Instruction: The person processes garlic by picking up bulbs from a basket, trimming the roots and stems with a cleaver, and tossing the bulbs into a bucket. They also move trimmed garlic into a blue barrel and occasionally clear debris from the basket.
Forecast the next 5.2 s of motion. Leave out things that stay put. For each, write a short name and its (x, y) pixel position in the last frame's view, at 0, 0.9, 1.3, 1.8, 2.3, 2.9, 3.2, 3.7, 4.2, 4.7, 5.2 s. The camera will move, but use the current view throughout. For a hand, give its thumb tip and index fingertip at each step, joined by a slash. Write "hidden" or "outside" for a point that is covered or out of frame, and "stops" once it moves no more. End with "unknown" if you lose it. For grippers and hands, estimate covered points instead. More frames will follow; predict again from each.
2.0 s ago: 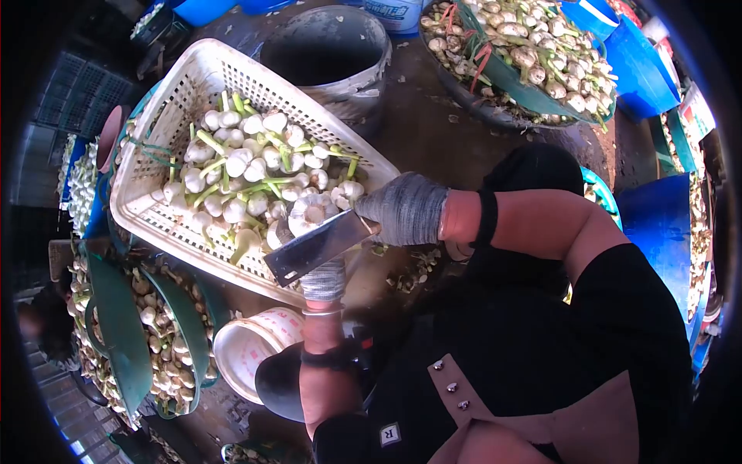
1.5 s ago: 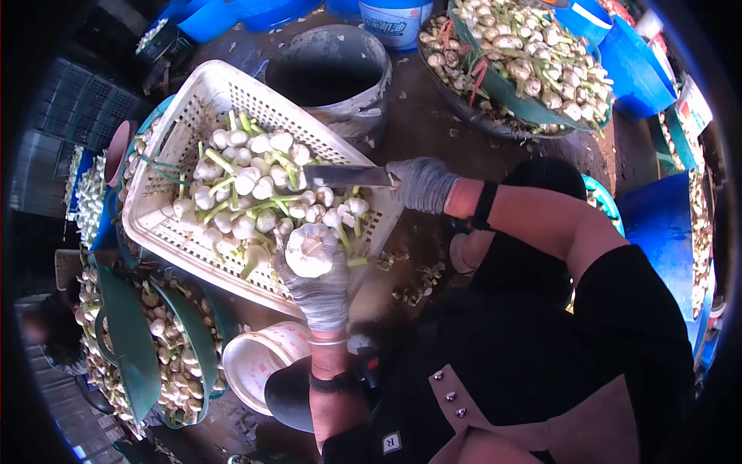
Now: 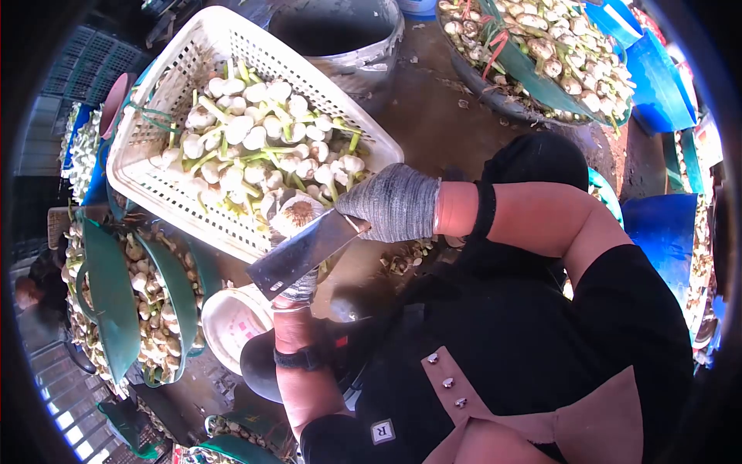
steel cleaver: (304, 252) (271, 190) (297, 151) (289, 201) (303, 148) outside (308, 134) (283, 171) (309, 172) (326, 173) (322, 111)
garlic bulb: (298, 216) (319, 214) (323, 201) (332, 224) (323, 145) (315, 37) hidden hidden hidden hidden hidden
garlic bulb: hidden hidden hidden hidden hidden hidden (268, 194) (285, 227) (309, 246) (307, 232) (305, 215)
left hand: (314, 252)/(302, 241) (346, 218)/(301, 194) (352, 208)/(291, 172) (344, 216)/(324, 188) (338, 214)/(319, 193) (286, 201)/(258, 187) (280, 190)/(264, 181) (251, 221)/(280, 196) (300, 211)/(313, 190) (372, 197)/(354, 170) (328, 230)/(287, 182)
right hand: (359, 224)/(354, 212) (325, 206)/(338, 179) (321, 200)/(341, 200) (350, 244)/(345, 194) (338, 208)/(362, 175) (344, 78)/(344, 64) (334, 182)/(347, 169) (327, 205)/(332, 179) (358, 211)/(355, 205) (354, 204)/(361, 194) (305, 181)/(313, 188)

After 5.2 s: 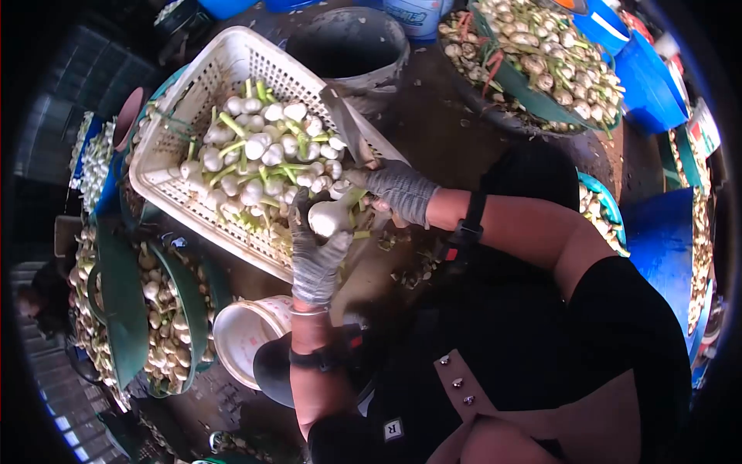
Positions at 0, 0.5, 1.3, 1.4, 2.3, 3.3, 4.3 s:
steel cleaver: (344, 125) (359, 132) (317, 251) (326, 252) (315, 141) (338, 108) (315, 258)
garlic bulb: (328, 218) (317, 184) (315, 210) (318, 213) (324, 219) hidden hidden
garlic bulb: hidden hidden hidden hidden hidden (251, 192) (307, 224)
left hand: (351, 230)/(311, 189) (281, 216)/(300, 182) (330, 245)/(316, 223) (337, 252)/(328, 230) (371, 231)/(323, 199) (266, 191)/(238, 202) (320, 254)/(316, 243)
right hand: (329, 186)/(335, 195) (352, 161)/(346, 178) (376, 220)/(363, 203) (379, 215)/(364, 201) (354, 197)/(358, 191) (359, 160)/(361, 160) (374, 235)/(372, 225)

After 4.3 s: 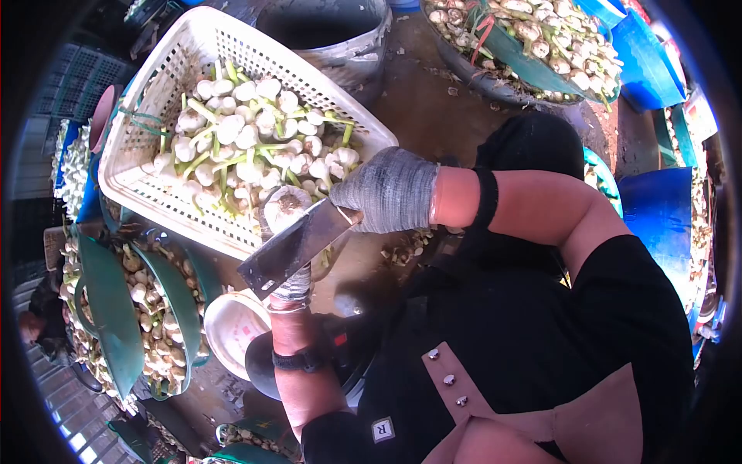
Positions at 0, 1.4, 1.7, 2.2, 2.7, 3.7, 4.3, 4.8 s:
steel cleaver: (294, 248) (310, 166) (326, 124) (288, 11) (316, 153) (292, 146) (308, 245) (296, 124)
garlic bulb: (286, 209) (293, 216) (332, 188) (304, 7) hidden hidden hidden hidden
garlic bulb: hidden hidden hidden hidden hidden (294, 198) (308, 194) (310, 215)
left hand: (302, 241)/(298, 229) (314, 215)/(309, 204) (340, 184)/(323, 165) (258, 158)/(243, 157) (294, 205)/(285, 194) (328, 199)/(311, 171) (335, 228)/(324, 203) (366, 222)/(328, 183)
right hand: (358, 218)/(356, 207) (365, 182)/(369, 163) (333, 167)/(350, 148) (336, 80)/(334, 62) (354, 172)/(363, 157) (345, 179)/(356, 175) (368, 209)/(360, 191) (338, 167)/(354, 169)

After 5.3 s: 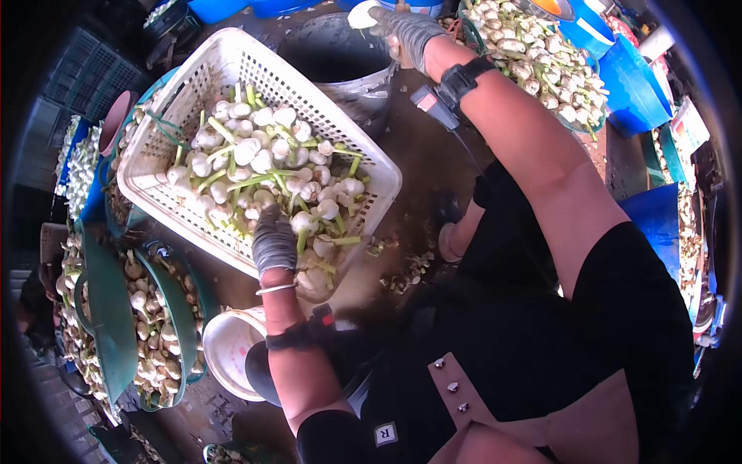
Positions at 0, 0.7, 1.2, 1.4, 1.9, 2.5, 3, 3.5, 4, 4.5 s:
steel cleaver: (316, 176) (312, 212) (319, 265) (332, 261) (325, 135) (301, 238) (338, 145) (301, 66) (349, 188) (342, 155)
garlic bulb: hidden hidden (317, 227) (327, 226) (327, 227) (335, 244) (345, 199) (346, 65) hidden hidden
left hand: (287, 216)/(277, 206) (316, 236)/(312, 216) (325, 255)/(321, 233) (349, 248)/(353, 222) (358, 235)/(328, 208) (332, 234)/(326, 213) (335, 204)/(328, 186) (337, 243)/(335, 225) (343, 239)/(342, 226) (330, 229)/(310, 193)
right hand: (379, 18)/(374, 28) (368, 218)/(372, 208) (370, 242)/(366, 230) (374, 226)/(369, 217) (354, 177)/(358, 187) (362, 239)/(355, 210) (344, 169)/(340, 163) (363, 145)/(356, 126) (386, 213)/(394, 202) (351, 193)/(353, 205)

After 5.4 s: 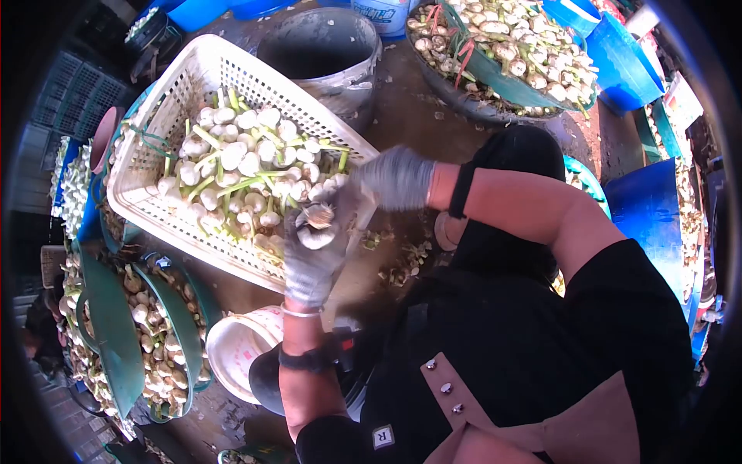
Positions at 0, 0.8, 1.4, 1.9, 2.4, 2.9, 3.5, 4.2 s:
steel cleaver: (340, 215) (333, 212) (328, 211) (308, 243) (332, 162) (289, 233) (294, 159) (309, 227)
garlic bulb: (315, 227) (332, 6) hidden hidden hidden hidden hidden hidden
garlic bulb: hidden hidden (312, 198) (308, 220) (310, 236) (337, 247) hidden hidden
left hand: (345, 249)/(333, 224) (307, 221)/(295, 208) (323, 201)/(308, 183) (320, 232)/(299, 209) (336, 235)/(309, 218) (330, 237)/(324, 215) (290, 209)/(260, 202) (311, 229)/(305, 209)
right hand: (371, 186)/(372, 176) (344, 7)/(348, 18) (375, 213)/(383, 199) (367, 227)/(370, 217) (362, 194)/(371, 190) (353, 257)/(335, 223) (332, 198)/(347, 187) (364, 209)/(366, 200)

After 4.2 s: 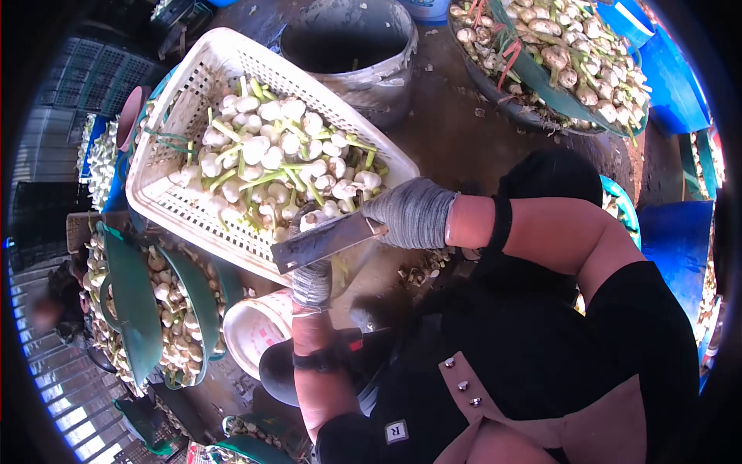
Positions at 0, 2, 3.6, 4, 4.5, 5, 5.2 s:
steel cleaver: (321, 242) (336, 129) (301, 241) (347, 198) (325, 155) (324, 269) (327, 264)
garlic bulb: hidden hidden (341, 257) (326, 249) (309, 235) (321, 233) (321, 233)
left hand: (328, 236)/(323, 215) (337, 206)/(328, 199) (359, 258)/(329, 228) (340, 243)/(340, 228) (325, 249)/(302, 213) (338, 252)/(324, 236) (338, 253)/(329, 238)
right hand: (379, 229)/(383, 218) (366, 179)/(381, 182) (354, 265)/(348, 225) (392, 218)/(405, 198) (337, 206)/(351, 219) (381, 244)/(379, 233) (382, 238)/(379, 228)

